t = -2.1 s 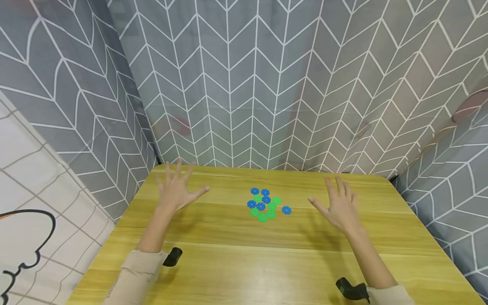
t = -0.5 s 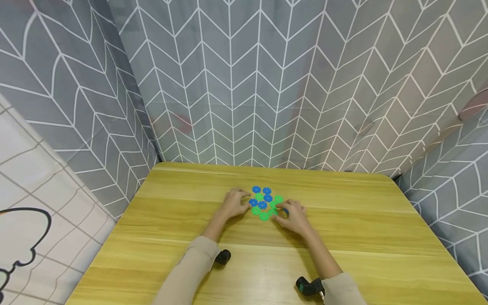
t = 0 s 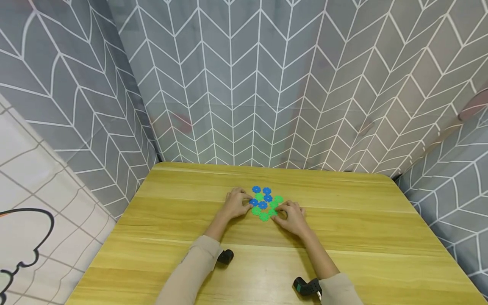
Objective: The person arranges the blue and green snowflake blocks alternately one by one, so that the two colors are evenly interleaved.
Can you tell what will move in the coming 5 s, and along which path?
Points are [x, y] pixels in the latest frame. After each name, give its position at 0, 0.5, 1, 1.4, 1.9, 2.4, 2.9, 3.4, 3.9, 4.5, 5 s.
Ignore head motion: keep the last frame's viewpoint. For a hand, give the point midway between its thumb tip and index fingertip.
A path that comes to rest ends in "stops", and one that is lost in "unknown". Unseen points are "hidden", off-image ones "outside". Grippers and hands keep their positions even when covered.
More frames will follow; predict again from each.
blue snowflake block: [254, 202] [253, 203] [253, 204] [252, 204] [250, 205] [234, 208] [194, 215] stops
green snowflake block: [273, 213] [273, 213] [272, 214] [273, 212] [273, 211] [273, 211] [273, 212] [268, 208] [238, 207] [211, 217] [203, 219]
left hand: [252, 204] [252, 206] [250, 206] [248, 207] [247, 208] [229, 212] [189, 218] stops
right hand: [272, 216] [273, 217] [274, 218] [274, 216] [275, 215] [274, 216] [274, 216] [270, 214] [239, 211] [211, 221] [202, 224]

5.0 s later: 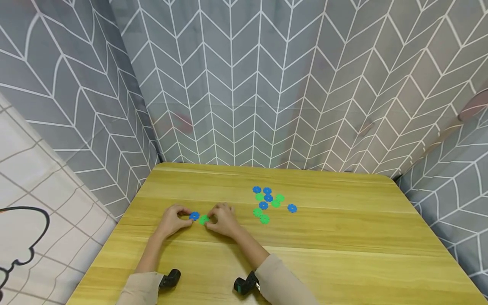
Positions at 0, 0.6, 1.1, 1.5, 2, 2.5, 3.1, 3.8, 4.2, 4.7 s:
left hand: [188, 219] [188, 220] [189, 219] [188, 220] [188, 220] [189, 220] [189, 218] [200, 221] stops
right hand: [203, 224] [201, 224] [202, 223] [213, 214] [246, 196] [254, 193] [255, 192] [255, 194] [254, 194] [250, 195]

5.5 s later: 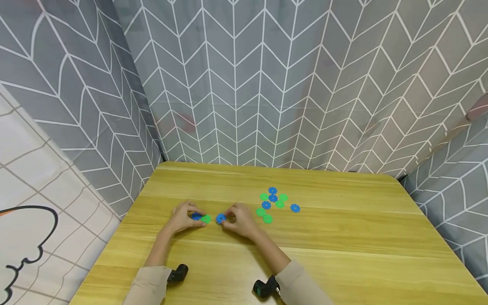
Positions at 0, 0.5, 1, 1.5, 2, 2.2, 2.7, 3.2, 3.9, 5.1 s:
right hand: [221, 222] [215, 226] [215, 225] [215, 225] [227, 218] [239, 215] [260, 213] [259, 214] stops

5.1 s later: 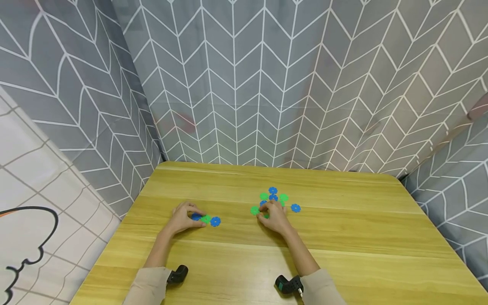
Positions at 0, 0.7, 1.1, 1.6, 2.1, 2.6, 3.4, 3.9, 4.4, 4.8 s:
left hand: [202, 223] [203, 223] [203, 222] [203, 223] [203, 222] [203, 222] [202, 222] [212, 220] [216, 223] [216, 225]

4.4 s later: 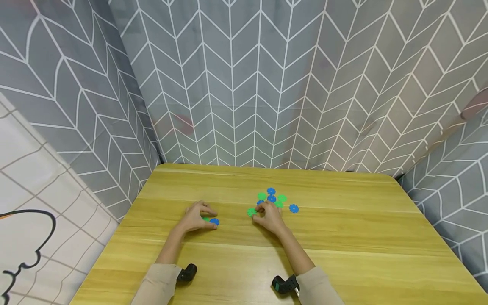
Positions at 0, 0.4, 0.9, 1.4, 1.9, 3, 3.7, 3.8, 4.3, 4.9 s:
green snowflake block: [252, 212] [252, 212] [240, 217] [226, 224] stops
green snowflake block: hidden hidden hidden [267, 220] [267, 220] [270, 219] [268, 215] [269, 214] [268, 210] [267, 211]
right hand: [253, 217] [253, 217] [241, 221] [226, 229] [224, 230] [264, 221] [269, 218] [269, 217] [265, 211] [257, 211]

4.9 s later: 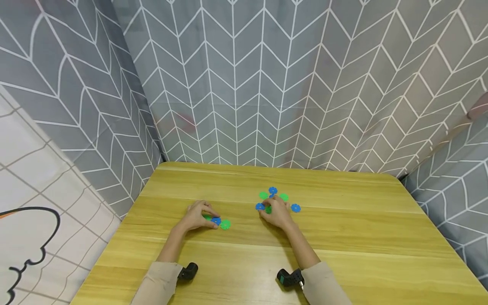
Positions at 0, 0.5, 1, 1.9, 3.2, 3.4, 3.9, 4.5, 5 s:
blue snowflake block: [260, 207] [260, 207] [260, 207] [260, 208] [239, 223] stops
right hand: [259, 210] [261, 211] [260, 211] [261, 212] [239, 227] [237, 226] [236, 226] [243, 222] [267, 219]

